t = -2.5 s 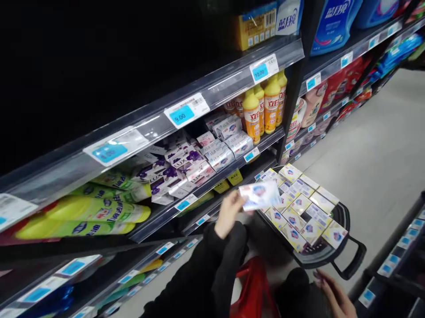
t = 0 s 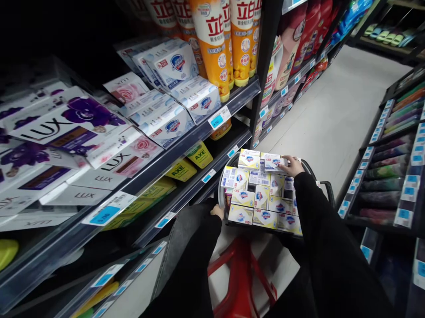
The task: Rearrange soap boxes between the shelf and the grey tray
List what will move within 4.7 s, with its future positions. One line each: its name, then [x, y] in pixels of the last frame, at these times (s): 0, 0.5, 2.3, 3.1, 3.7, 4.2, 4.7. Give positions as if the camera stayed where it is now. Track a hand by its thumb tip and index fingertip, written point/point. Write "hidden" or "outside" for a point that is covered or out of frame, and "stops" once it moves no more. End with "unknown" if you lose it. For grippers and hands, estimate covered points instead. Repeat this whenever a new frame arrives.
white Safeguard soap box: [272, 163] [263, 165] hidden [265, 167] stops
white Safeguard soap box: [173, 64] [173, 64] [93, 149] [267, 163] [286, 165] [284, 165] [281, 166]
left hand: [224, 207]/[221, 206] [220, 210]/[220, 211] [196, 221]/[182, 213] [204, 219]/[189, 212] [201, 219]/[185, 211] stops
right hand: [278, 166]/[281, 158] [269, 175]/[270, 161] [112, 128]/[114, 82] unknown

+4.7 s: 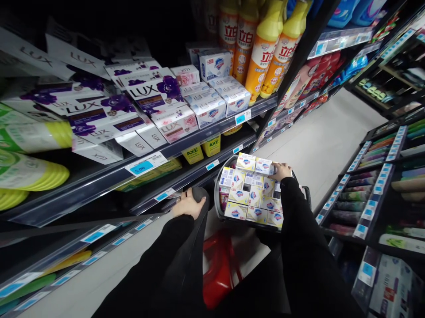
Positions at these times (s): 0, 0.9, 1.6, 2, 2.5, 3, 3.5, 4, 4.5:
white Safeguard soap box: [232, 95] [235, 97] [283, 144] [253, 182] [243, 186] [253, 181] stops
right hand: [270, 176]/[272, 165] [223, 109]/[247, 96] [290, 141]/[270, 127] [245, 191]/[258, 169] [236, 195]/[246, 176] [250, 190]/[257, 179] [246, 182]/[249, 173] stops

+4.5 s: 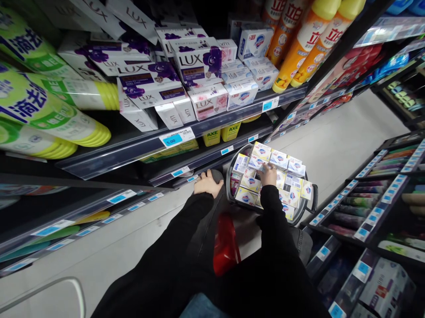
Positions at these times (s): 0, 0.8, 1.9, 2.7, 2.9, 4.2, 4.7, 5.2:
white Safeguard soap box: [264, 74] [264, 74] [259, 80] [317, 130] [342, 151] [271, 176] [271, 175] hidden
right hand: [259, 171]/[262, 164] [260, 171]/[261, 165] [246, 84]/[260, 75] unknown

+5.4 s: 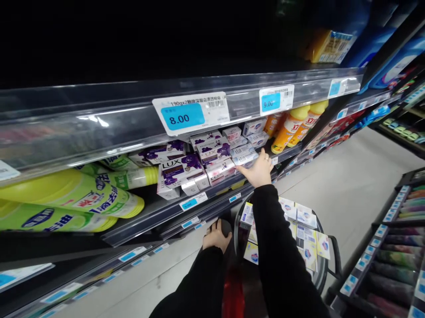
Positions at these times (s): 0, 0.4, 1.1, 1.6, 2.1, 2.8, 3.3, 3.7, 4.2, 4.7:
white Safeguard soap box: [244, 156] [263, 166] [278, 239] [261, 232] [261, 232] [260, 230] [260, 230] hidden hidden hidden
right hand: [236, 164]/[262, 147] [262, 170]/[270, 154] [275, 253]/[284, 218] [256, 247]/[255, 227] [257, 242]/[256, 229] [257, 241]/[255, 228] [256, 241]/[256, 229] [246, 215]/[249, 193] [245, 219]/[250, 200] [241, 212]/[246, 203]

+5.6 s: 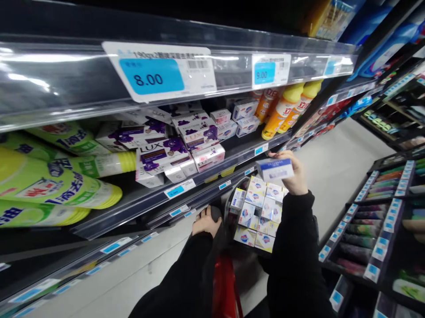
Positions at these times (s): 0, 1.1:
white Safeguard soap box: [275, 169] [263, 226]
right hand: [271, 169]/[273, 159] [268, 237]/[266, 220]

